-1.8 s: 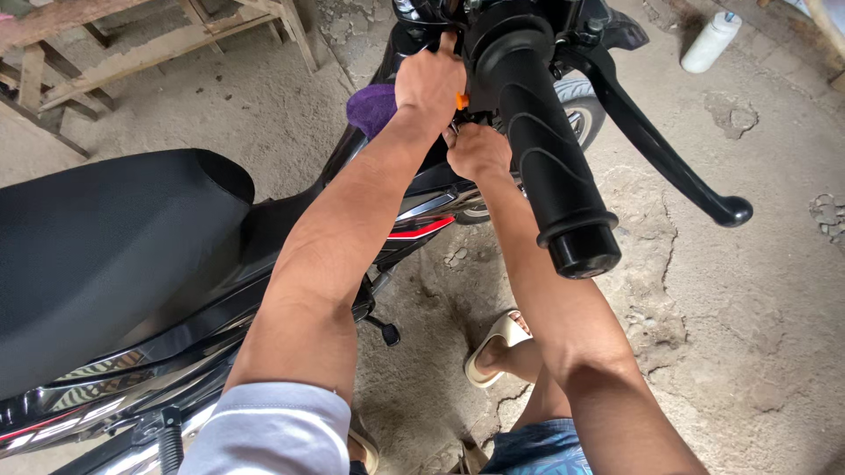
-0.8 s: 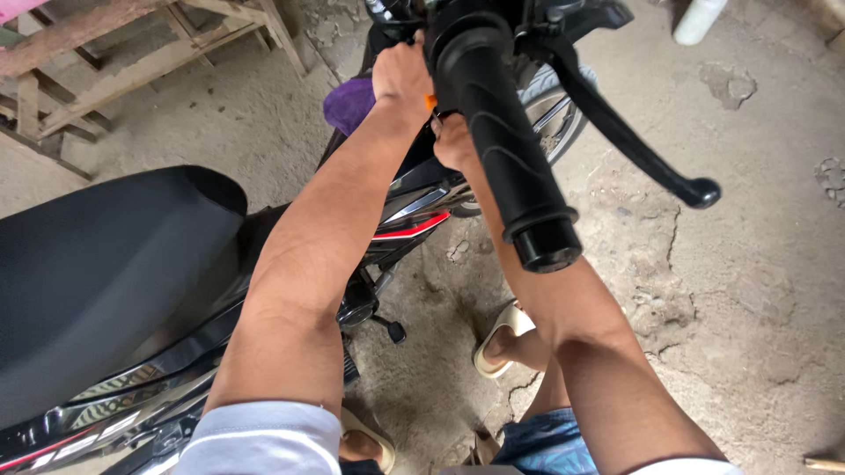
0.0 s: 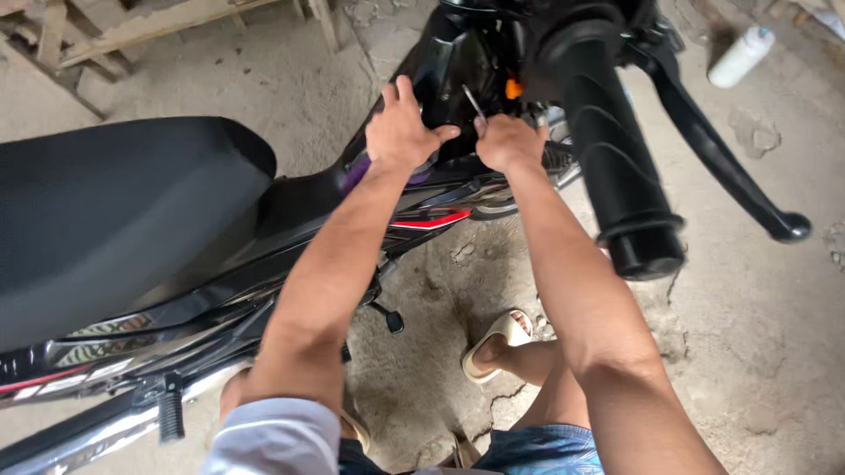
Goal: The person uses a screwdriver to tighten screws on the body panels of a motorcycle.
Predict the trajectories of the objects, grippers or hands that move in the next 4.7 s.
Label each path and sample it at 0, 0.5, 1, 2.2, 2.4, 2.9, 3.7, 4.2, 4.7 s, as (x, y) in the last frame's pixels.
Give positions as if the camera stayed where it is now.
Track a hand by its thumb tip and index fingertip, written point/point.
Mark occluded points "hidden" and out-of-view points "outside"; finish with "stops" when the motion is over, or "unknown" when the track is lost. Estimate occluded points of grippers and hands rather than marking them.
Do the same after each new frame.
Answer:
purple cloth: (363, 172) (365, 172) (404, 199) (410, 346) (404, 346) (399, 349) (448, 262) (445, 254) (418, 332)
yellow and black screwdriver: (479, 113) (481, 110) (483, 106) (469, 233) (465, 229) (473, 232) (480, 239) (474, 231) (469, 285)
left hand: (453, 127)/(405, 79) (457, 127)/(416, 90) (452, 141)/(397, 96) (417, 306)/(398, 304) (410, 305)/(393, 303) (402, 311)/(389, 311) (414, 239)/(427, 231) (413, 236)/(428, 229) (385, 299)/(408, 311)
right hand: (481, 116)/(493, 134) (482, 116)/(498, 135) (483, 112)/(497, 130) (483, 206)/(473, 200) (485, 196)/(469, 198) (492, 199)/(482, 200) (484, 214)/(477, 206) (478, 216)/(478, 206) (469, 270)/(463, 274)

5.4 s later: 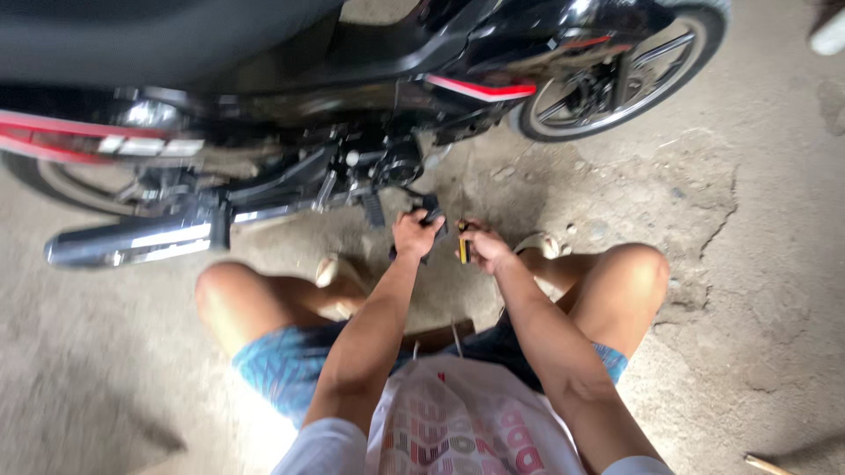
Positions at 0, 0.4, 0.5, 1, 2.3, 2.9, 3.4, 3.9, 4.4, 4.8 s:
purple cloth: (425, 222) (447, 249) (445, 244) (461, 245) (464, 223) (466, 204) (463, 206) (465, 201) stops
yellow and black screwdriver: (463, 243) (460, 224) (463, 226) (469, 211) (469, 174) (470, 160) stops
left hand: (444, 218)/(430, 214) (451, 220)/(439, 215) (457, 216)/(446, 213) (464, 228)/(458, 209) (468, 182)/(461, 183) (469, 167)/(468, 167) (465, 169)/(465, 167) stops
right hand: (464, 234)/(460, 226) (458, 229)/(459, 209) (462, 230)/(466, 207) (470, 231)/(467, 213) (472, 184)/(477, 191) (476, 166)/(471, 173) stops

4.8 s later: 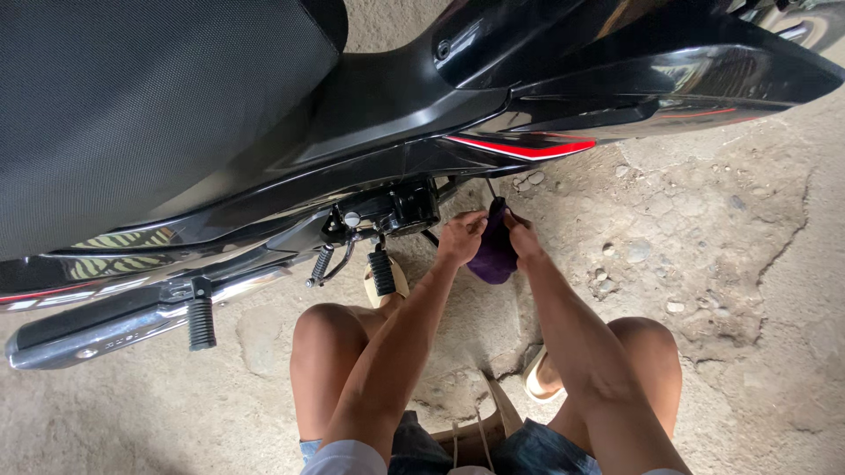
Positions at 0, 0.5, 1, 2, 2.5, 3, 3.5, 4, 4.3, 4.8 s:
purple cloth: (492, 251) (500, 226) (492, 236) (488, 245) (497, 240) (493, 240) (497, 234) (497, 237) (495, 244) (493, 245)
left hand: (484, 220)/(484, 212) (479, 218)/(473, 206) (471, 207)/(457, 193) (480, 222)/(476, 220) (486, 220)/(485, 225) (496, 211)/(486, 212) (493, 219)/(477, 215) (503, 235)/(489, 217) (504, 229)/(488, 213) (501, 228)/(484, 212)
right hand: (506, 211)/(499, 211) (505, 211)/(507, 221) (504, 208)/(504, 212) (497, 202)/(484, 213) (489, 207)/(503, 221) (503, 225)/(495, 220) (497, 226)/(500, 230) (509, 218)/(498, 220) stops

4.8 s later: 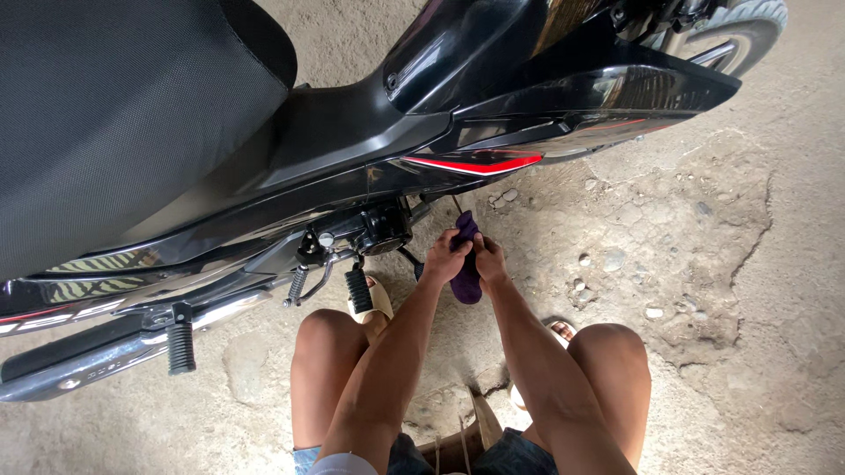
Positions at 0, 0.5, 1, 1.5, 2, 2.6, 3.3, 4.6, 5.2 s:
purple cloth: (466, 260) (468, 260) (467, 259) (465, 258) (494, 235) (473, 245) (466, 285) (364, 145) (364, 145)
yellow and black screwdriver: (459, 208) (463, 208) (462, 208) (460, 208) (462, 205) (463, 222) (466, 229) (469, 234) (471, 238)
left hand: (470, 243)/(455, 230) (472, 243)/(457, 230) (471, 242)/(455, 229) (468, 243)/(456, 231) (453, 230)/(455, 226) (472, 228)/(471, 233) (471, 234)/(472, 236) (469, 225)/(472, 227) (480, 227)/(470, 223)
right hand: (478, 235)/(469, 235) (481, 234)/(470, 236) (480, 235)/(469, 235) (480, 234)/(466, 235) (475, 237)/(484, 229) (464, 253)/(481, 236) (477, 246)/(464, 255) (474, 237)/(474, 247) (472, 246)/(472, 252)

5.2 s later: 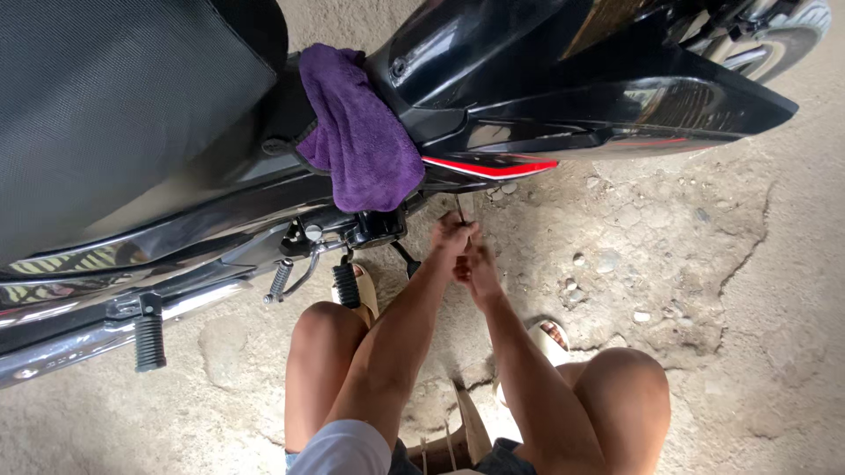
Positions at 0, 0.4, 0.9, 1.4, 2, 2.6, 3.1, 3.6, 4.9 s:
yellow and black screwdriver: (466, 235) (466, 238) (467, 241) (462, 242) (465, 245) (467, 244) (465, 247) (447, 239) (437, 261)
left hand: (476, 224)/(466, 218) (470, 216)/(463, 208) (472, 226)/(457, 216) (473, 223)/(459, 215) (471, 221)/(464, 221) (477, 228)/(468, 229) (468, 216)/(462, 225) (454, 225)/(454, 220) (441, 243)/(441, 244)
right hand: (468, 245)/(467, 251) (471, 243)/(461, 248) (479, 245)/(462, 253) (469, 247)/(463, 252) (471, 247)/(465, 252) (476, 240)/(466, 247) (477, 240)/(468, 243) (483, 198)/(474, 197) (454, 187)/(455, 193)

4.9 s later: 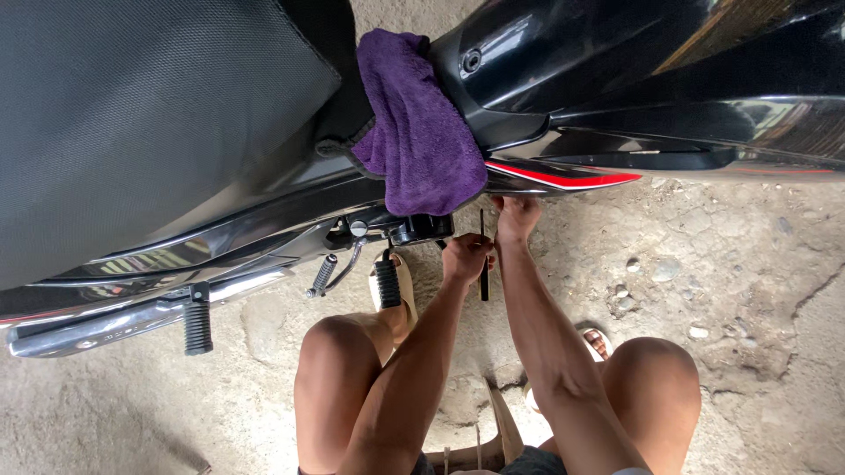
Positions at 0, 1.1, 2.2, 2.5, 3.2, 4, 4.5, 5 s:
yellow and black screwdriver: (483, 261) (481, 263) (467, 358) (483, 357) (498, 313) (542, 319) (532, 316) (538, 332)
left hand: (489, 243)/(489, 243) (483, 243)/(488, 242) (470, 335)/(477, 337) (474, 325)/(484, 329) (482, 282)/(494, 285) (492, 217)/(490, 201) (491, 208)/(471, 190) (496, 209)/(472, 179)
right hand: (508, 182)/(508, 188) (515, 191)/(512, 182) (524, 320)/(518, 314) (499, 333)/(496, 324) (492, 342)/(490, 317) (539, 312)/(542, 298) (531, 310)/(533, 297) (535, 324)/(537, 309)

